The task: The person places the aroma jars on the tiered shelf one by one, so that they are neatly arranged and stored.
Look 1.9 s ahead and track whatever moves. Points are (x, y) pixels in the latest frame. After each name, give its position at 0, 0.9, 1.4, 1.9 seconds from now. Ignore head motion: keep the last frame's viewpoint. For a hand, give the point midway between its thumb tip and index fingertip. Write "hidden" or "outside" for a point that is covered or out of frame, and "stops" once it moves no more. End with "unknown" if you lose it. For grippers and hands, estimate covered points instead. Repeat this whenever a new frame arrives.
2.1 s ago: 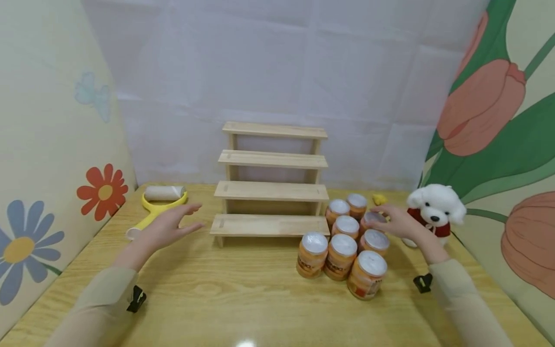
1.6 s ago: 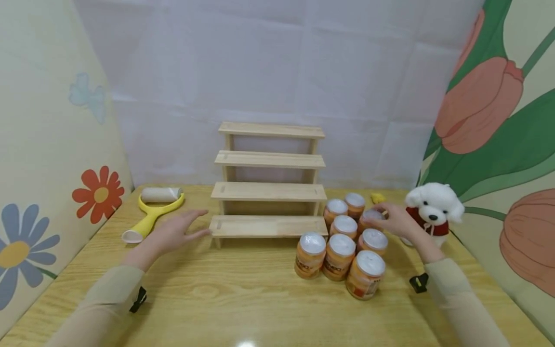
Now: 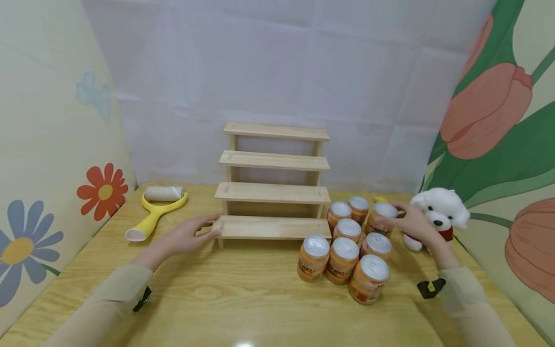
orange aroma jar with white lid: (382, 219) (373, 187) (352, 164) (322, 146)
right hand: (363, 211) (358, 173) (336, 150) (306, 131)

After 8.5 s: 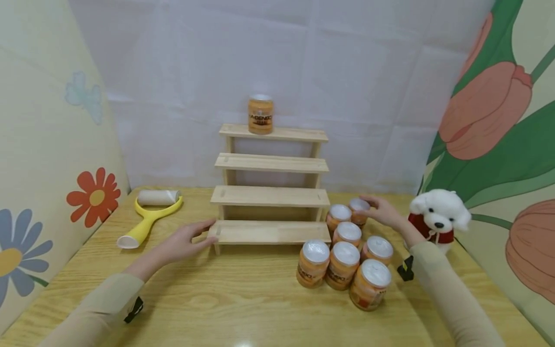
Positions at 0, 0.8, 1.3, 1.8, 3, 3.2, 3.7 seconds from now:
orange aroma jar with white lid: (358, 212) (362, 214) (363, 215) (368, 215) (347, 160) (336, 150) (312, 126)
right hand: (338, 203) (342, 208) (342, 211) (349, 204) (329, 148) (321, 138) (296, 116)

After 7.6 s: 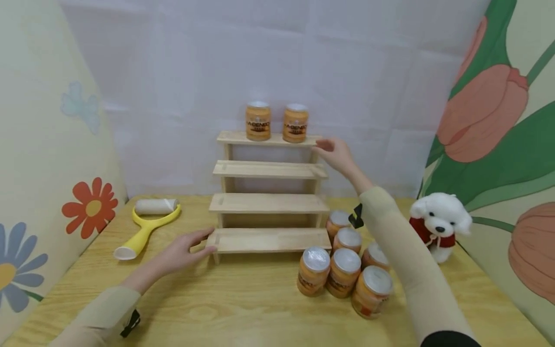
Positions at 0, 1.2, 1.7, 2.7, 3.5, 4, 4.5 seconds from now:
orange aroma jar with white lid: (374, 258) (374, 258) (374, 258) (376, 250) stops
right hand: (296, 146) (332, 203) (346, 230) (353, 235) (355, 239) stops

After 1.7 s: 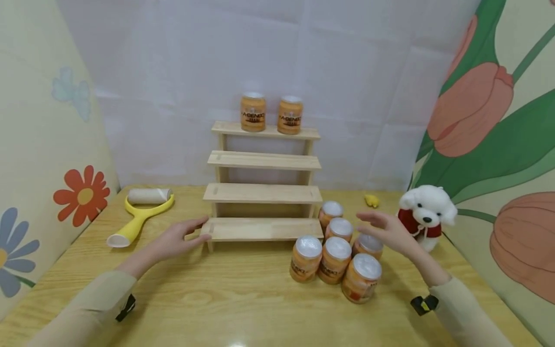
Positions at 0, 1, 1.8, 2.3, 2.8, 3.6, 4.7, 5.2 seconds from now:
orange aroma jar with white lid: (367, 248) (366, 240) (365, 237) (364, 236) (366, 238) (370, 218) (334, 185) (309, 168)
right hand: (338, 220) (344, 226) (346, 229) (346, 229) (349, 227) (355, 206) (319, 172) (293, 157)

